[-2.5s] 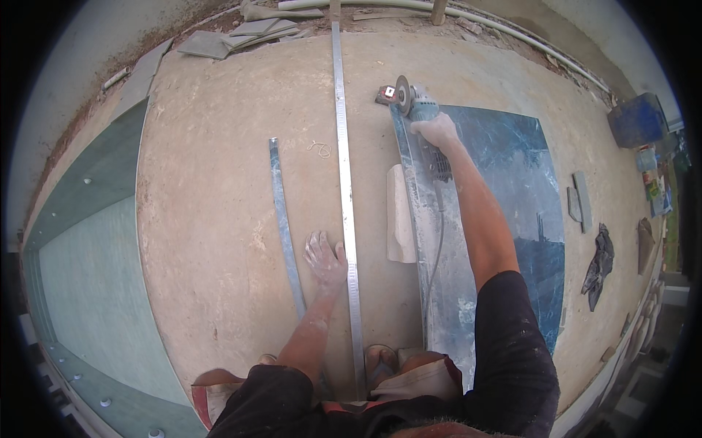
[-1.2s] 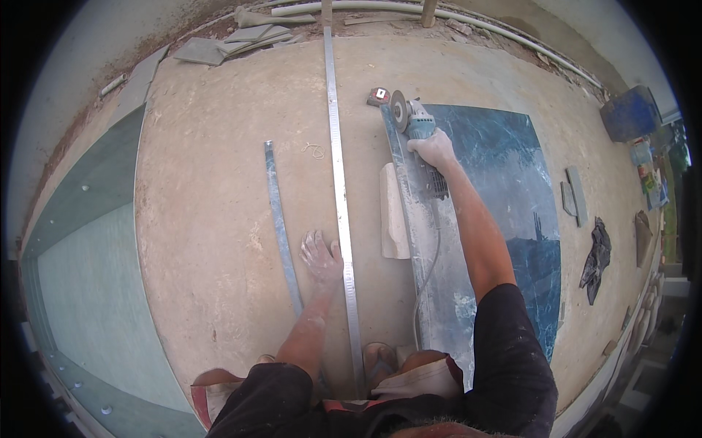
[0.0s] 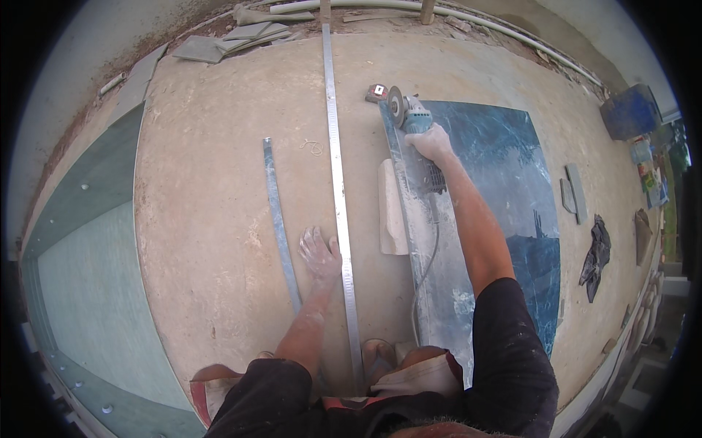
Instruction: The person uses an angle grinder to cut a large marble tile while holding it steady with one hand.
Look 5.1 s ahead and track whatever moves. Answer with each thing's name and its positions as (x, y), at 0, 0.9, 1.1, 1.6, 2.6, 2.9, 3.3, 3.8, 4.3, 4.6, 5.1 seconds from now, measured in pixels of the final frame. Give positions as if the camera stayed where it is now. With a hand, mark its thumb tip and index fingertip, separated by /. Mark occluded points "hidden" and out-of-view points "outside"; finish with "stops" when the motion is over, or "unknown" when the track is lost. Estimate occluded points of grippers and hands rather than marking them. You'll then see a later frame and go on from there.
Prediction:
teal angle grinder: (419, 131) (420, 134) (420, 137) (420, 141) (421, 145) (422, 146) (423, 150) (423, 152) (426, 155) stops
right hand: (409, 139)/(425, 135) (411, 145)/(426, 140) (411, 147)/(427, 142) (412, 151)/(428, 144) (413, 157)/(428, 149) (414, 158)/(428, 150) (417, 161)/(430, 153) (415, 163)/(430, 156) (418, 168)/(432, 158) (418, 169)/(430, 160) (420, 173)/(431, 164)

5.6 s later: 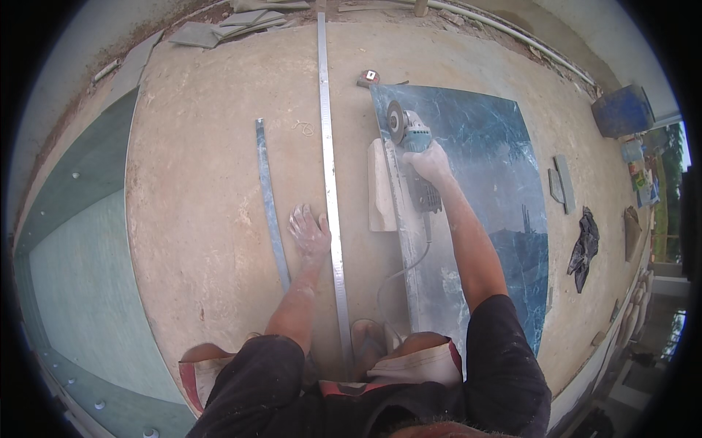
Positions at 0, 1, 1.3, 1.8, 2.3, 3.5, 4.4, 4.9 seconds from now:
teal angle grinder: (416, 146) (417, 152) (416, 155) (416, 157) (417, 159) (419, 168) (421, 177) (421, 181)
left hand: (322, 216)/(305, 206) (325, 215)/(304, 204) (373, 214)/(352, 197) (439, 219)/(412, 200) (441, 218)/(417, 205) (442, 226)/(421, 216) (449, 232)/(422, 225) (448, 235)/(417, 226)
right hand: (408, 158)/(421, 148) (408, 165)/(422, 153) (407, 167)/(420, 158) (406, 167)/(421, 156) (409, 171)/(422, 159) (410, 179)/(420, 166) (413, 190)/(426, 171) (412, 196)/(428, 173)

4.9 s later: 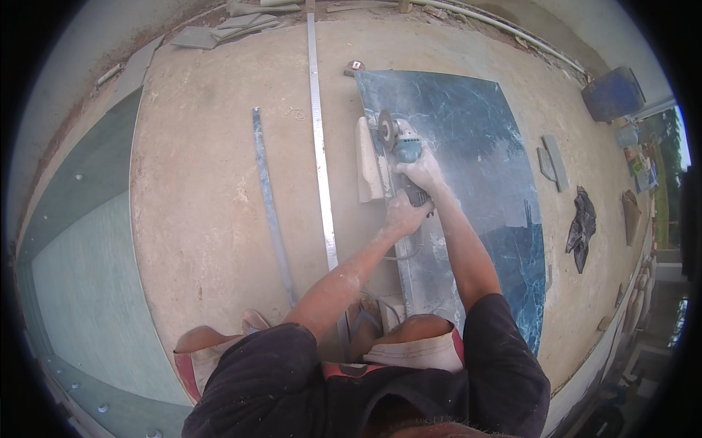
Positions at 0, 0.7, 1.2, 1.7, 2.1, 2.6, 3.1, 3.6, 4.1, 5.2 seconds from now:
teal angle grinder: (407, 154) (406, 152) (407, 155) (407, 157) (409, 160) (409, 162) (410, 164) (408, 167) (411, 169) (412, 176)
left hand: (436, 203)/(406, 199) (437, 200)/(412, 196) (436, 203)/(408, 201) (435, 206)/(409, 202) (437, 209)/(409, 204) (437, 212)/(410, 205) (437, 214)/(409, 207) (437, 217)/(407, 210) (438, 221)/(411, 211) (441, 226)/(410, 220)
right hand: (399, 167)/(414, 148) (399, 165)/(415, 146) (401, 170)/(415, 148) (399, 171)/(417, 148) (402, 174)/(419, 152) (403, 175)/(419, 153) (403, 178)/(418, 162) (402, 181)/(418, 162) (403, 183)/(420, 166) (404, 182)/(425, 168)

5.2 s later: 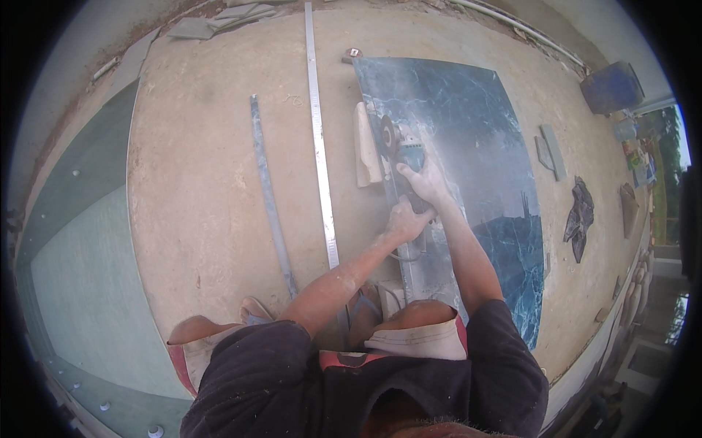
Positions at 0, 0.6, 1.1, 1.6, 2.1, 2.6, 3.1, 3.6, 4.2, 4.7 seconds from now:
teal angle grinder: (409, 161) (411, 164) (412, 167) (412, 170) (413, 173) (415, 176) (414, 179) (415, 181) (415, 183) (415, 187)
left hand: (439, 210)/(408, 205) (439, 214)/(411, 208) (439, 218)/(411, 212) (440, 222)/(411, 215) (439, 226)/(412, 218) (441, 228)/(413, 219) (440, 231)/(412, 223) (440, 234)/(415, 224) (441, 236)/(416, 227) (442, 240)/(415, 231)
right hand: (401, 166)/(422, 153) (401, 171)/(422, 153) (403, 174)/(422, 157) (403, 177)/(422, 164) (405, 181)/(423, 170) (405, 183)/(424, 173) (405, 187)/(423, 173) (406, 189)/(424, 176) (406, 192)/(427, 175) (407, 195)/(427, 179)

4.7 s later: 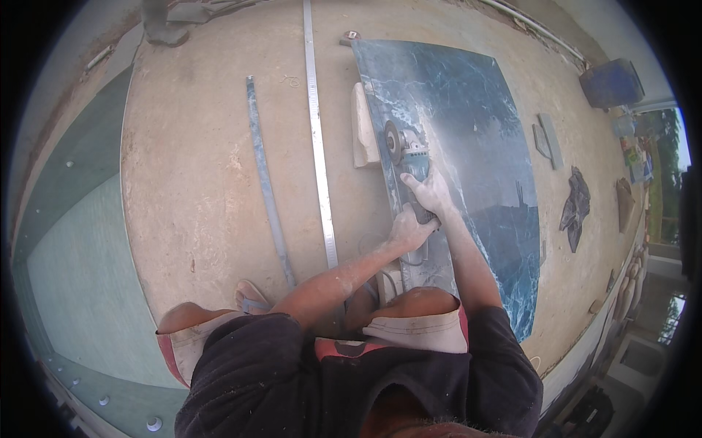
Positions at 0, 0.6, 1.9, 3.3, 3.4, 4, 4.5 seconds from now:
teal angle grinder: (414, 169) (415, 172) (416, 177) (417, 184) (417, 184) (417, 187) (418, 191)
left hand: (440, 222)/(413, 213) (442, 226)/(415, 214) (443, 232)/(415, 221) (443, 238)/(416, 226) (443, 239)/(416, 227) (445, 243)/(417, 230) (445, 246)/(417, 233)
right hand: (406, 176)/(426, 161) (407, 180)/(428, 161) (408, 185)/(429, 167) (409, 191)/(430, 179) (409, 192)/(430, 180) (410, 196)/(432, 182) (409, 201)/(435, 182)

